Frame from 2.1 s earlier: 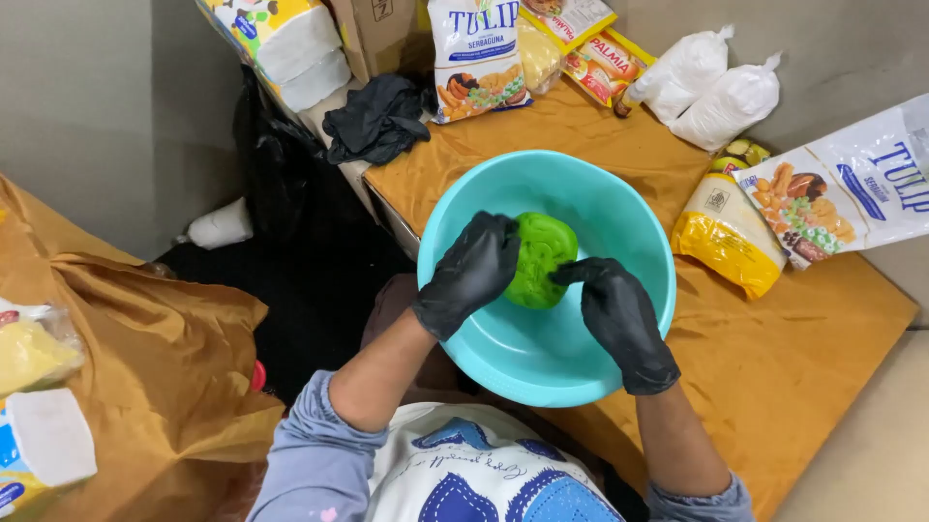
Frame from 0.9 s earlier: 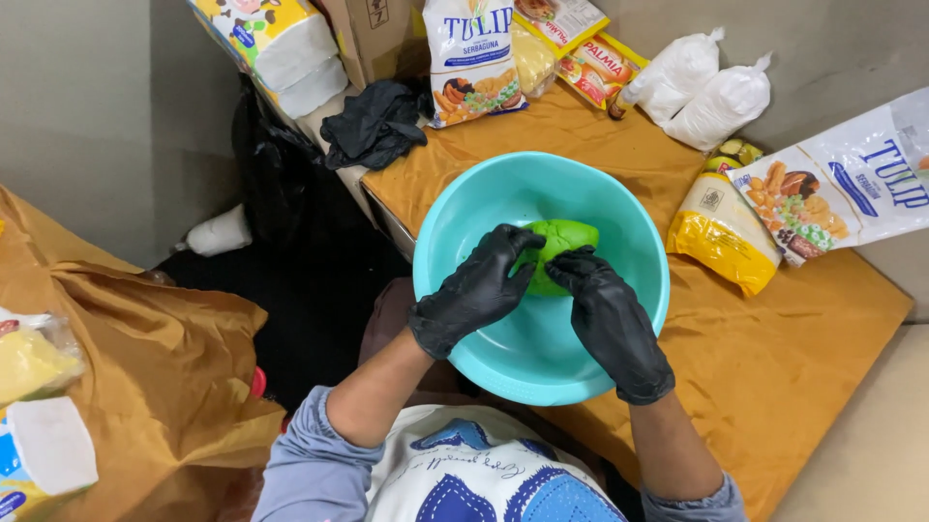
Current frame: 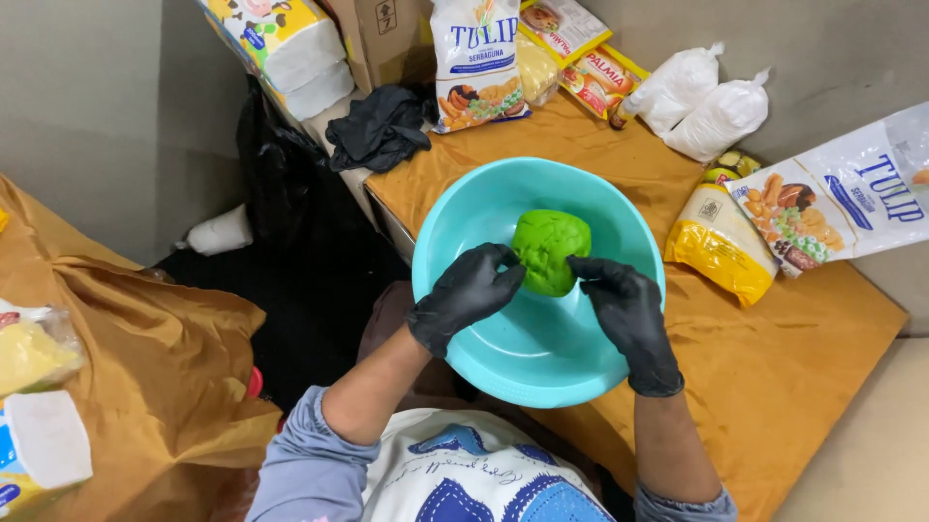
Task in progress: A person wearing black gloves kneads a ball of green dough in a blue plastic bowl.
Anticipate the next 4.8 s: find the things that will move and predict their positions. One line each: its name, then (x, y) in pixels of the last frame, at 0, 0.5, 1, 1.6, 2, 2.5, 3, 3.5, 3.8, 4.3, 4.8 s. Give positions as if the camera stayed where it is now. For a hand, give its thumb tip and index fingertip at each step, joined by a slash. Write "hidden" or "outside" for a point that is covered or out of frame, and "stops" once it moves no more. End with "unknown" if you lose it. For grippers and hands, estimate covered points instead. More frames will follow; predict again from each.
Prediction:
green dough ball: (550, 252) (551, 261) (550, 261) (548, 251) (549, 281) (551, 287) (517, 250) (474, 256) (523, 309) (554, 242) (492, 291)
left hand: (526, 263)/(518, 261) (541, 301)/(540, 268) (565, 220)/(549, 237) (520, 243)/(525, 230) (536, 295)/(537, 293) (535, 273)/(528, 257) (446, 225)/(440, 187) (441, 262)/(424, 201) (440, 264)/(433, 205) (449, 282)/(440, 221) (436, 285)/(433, 223)
right hand: (582, 287)/(570, 265) (585, 282)/(561, 277) (588, 269)/(590, 225) (607, 264)/(583, 249) (590, 272)/(561, 270) (607, 286)/(586, 231) (502, 299)/(520, 226) (463, 300)/(455, 255) (550, 335)/(534, 287) (520, 243)/(556, 201) (496, 333)/(476, 279)

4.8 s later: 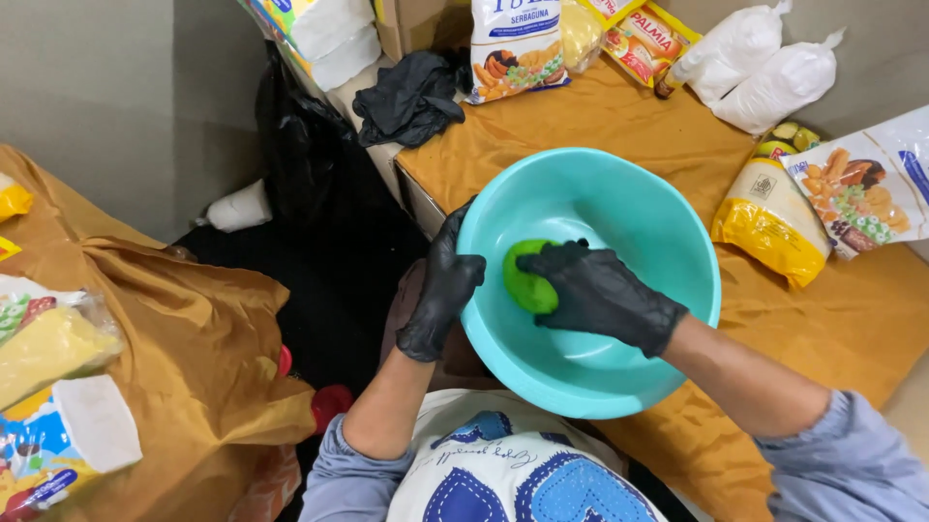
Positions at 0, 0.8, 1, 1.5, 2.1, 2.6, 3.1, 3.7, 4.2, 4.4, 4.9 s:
green dough ball: (539, 276) (577, 253) (591, 264) (535, 262) (579, 307) (571, 280) (597, 287) (608, 306) (607, 270) (580, 274) (572, 268)
blue plastic bowl: (588, 283) (596, 288) (593, 288) (597, 285) (602, 280) (606, 285) (602, 288) (602, 286) (593, 280) (601, 283) (607, 293)
left hand: (479, 268)/(476, 203) (494, 276)/(478, 212) (491, 262)/(468, 208) (493, 255)/(485, 196) (502, 252)/(486, 193) (491, 259)/(485, 195) (494, 251)/(488, 188) (490, 253)/(493, 192) stops
right hand: (543, 319)/(522, 263) (549, 266)/(562, 218) (635, 331)/(647, 201) (520, 296)/(522, 238) (572, 356)/(562, 265) (550, 287)/(561, 246) (578, 319)/(577, 246) (595, 338)/(615, 281) (631, 336)/(664, 249) (562, 341)/(572, 240) (557, 289)/(571, 238)

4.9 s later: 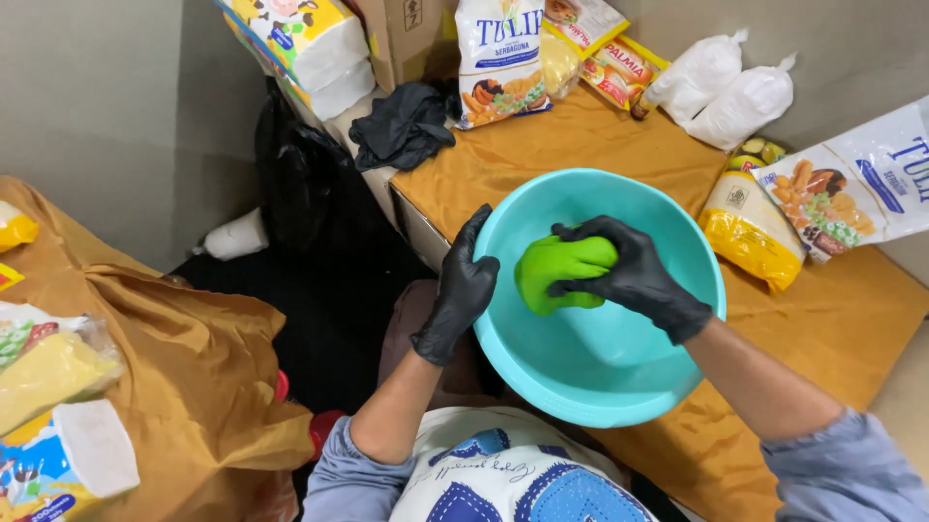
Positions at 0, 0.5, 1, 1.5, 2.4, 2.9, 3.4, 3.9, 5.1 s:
green dough ball: (563, 273) (560, 283) (598, 267) (534, 292) (548, 292) (598, 290) (541, 288) (570, 288) (543, 287)
left hand: (486, 264)/(486, 209) (494, 259)/(492, 206) (490, 253)/(482, 205) (495, 251)/(489, 203) (500, 247)/(490, 210) (504, 251)/(491, 212) (491, 249)/(485, 209) (491, 264)/(485, 216) (490, 272)/(493, 221)
right hand: (550, 294)/(561, 244) (535, 319)/(540, 244) (596, 305)/(622, 210) (504, 308)/(514, 269) (511, 298)/(515, 256) (620, 335)/(623, 216) (523, 291)/(518, 253) (577, 330)/(573, 249) (532, 296)/(528, 258)

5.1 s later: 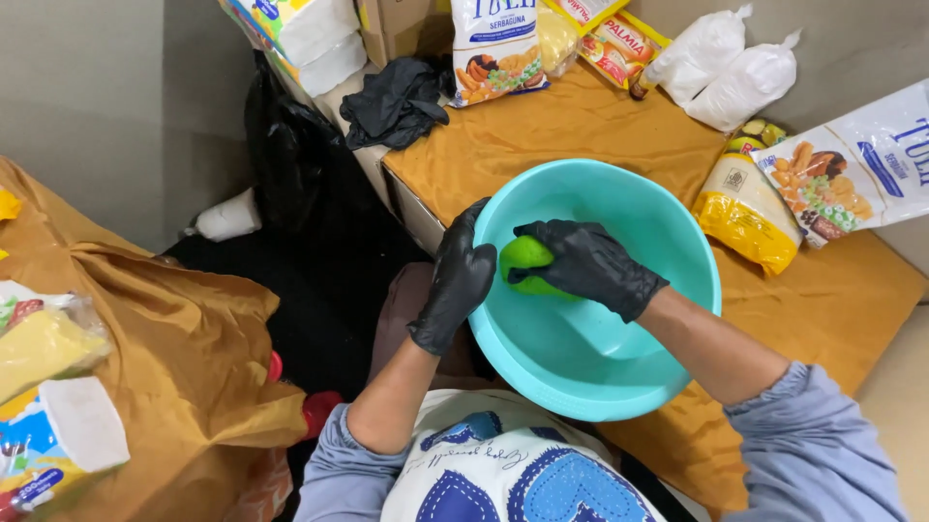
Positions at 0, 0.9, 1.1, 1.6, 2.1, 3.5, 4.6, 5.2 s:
green dough ball: (537, 267) (560, 278) (614, 260) (541, 274) (583, 279) (615, 271) (574, 285) (602, 285)
left hand: (483, 251)/(487, 200) (483, 248)/(482, 194) (481, 250)/(477, 196) (485, 248)/(483, 195) (492, 243)/(491, 194) (494, 241)/(493, 197) (500, 229)/(505, 205) (502, 229)/(503, 201)
right hand: (526, 277)/(522, 237) (549, 271)/(531, 233) (621, 293)/(656, 191) (531, 262)/(524, 235) (585, 312)/(574, 247) (615, 321)/(646, 207) (566, 299)/(567, 247) (592, 321)/(598, 259)

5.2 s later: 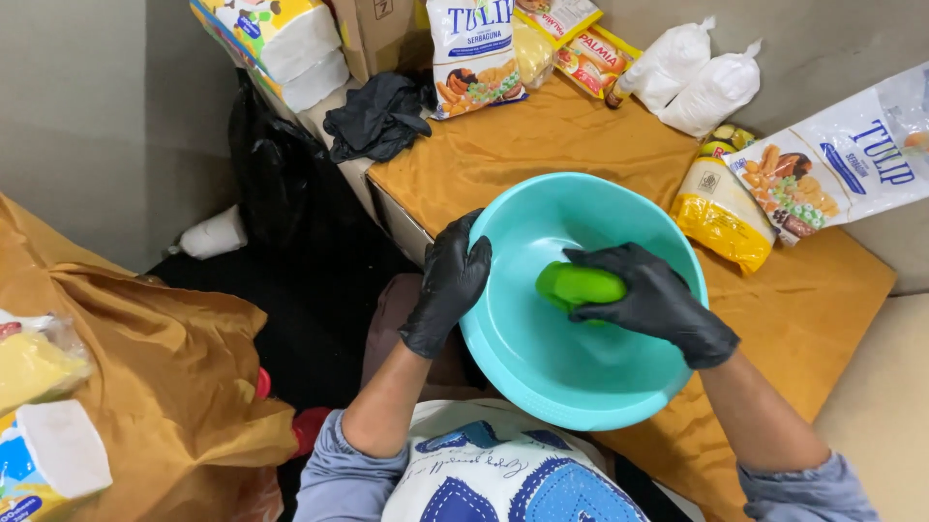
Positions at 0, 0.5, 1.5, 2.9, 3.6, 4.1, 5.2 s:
green dough ball: (581, 289) (609, 265) (586, 275) (604, 299) (609, 299) (586, 283) (560, 291)
right hand: (571, 324)/(575, 263) (626, 280)/(651, 229) (583, 299)/(582, 219) (613, 345)/(619, 254) (666, 319)/(654, 273) (610, 286)/(624, 249) (557, 268)/(552, 235)

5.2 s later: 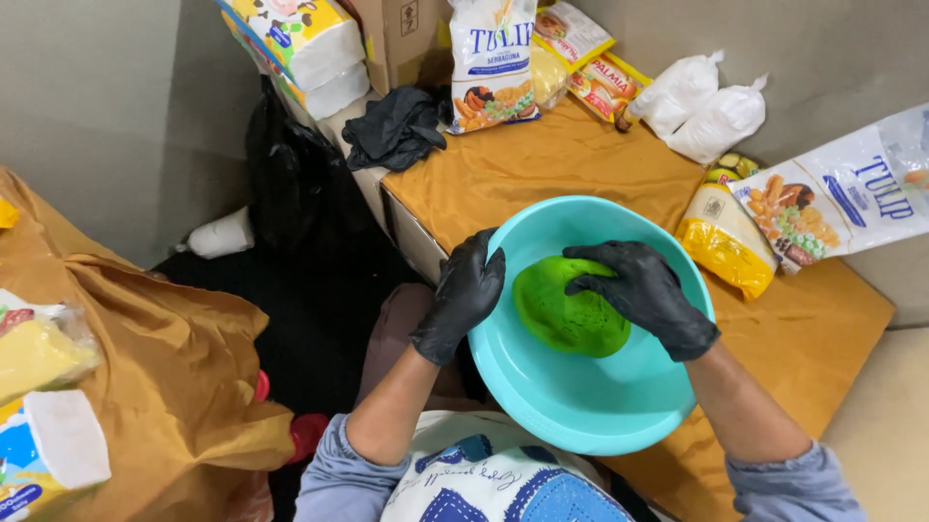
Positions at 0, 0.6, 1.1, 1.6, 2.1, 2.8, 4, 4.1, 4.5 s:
green dough ball: (572, 304) (553, 305) (625, 307) (634, 318) (602, 299) (589, 289) (590, 317) (590, 315) (585, 307)
left hand: (499, 250)/(499, 229) (507, 247)/(506, 228) (608, 291)/(610, 253) (612, 280)/(613, 255) (613, 279)/(590, 225) (560, 362)/(570, 302) (568, 333)/(572, 307) (555, 383)/(561, 348) (575, 345)/(573, 317)
right hand: (569, 281)/(565, 249) (546, 331)/(541, 272) (653, 295)/(671, 225) (675, 320)/(689, 273) (643, 319)/(657, 258) (599, 360)/(594, 338) (632, 381)/(628, 342) (630, 383)/(626, 348) (613, 371)/(625, 352)

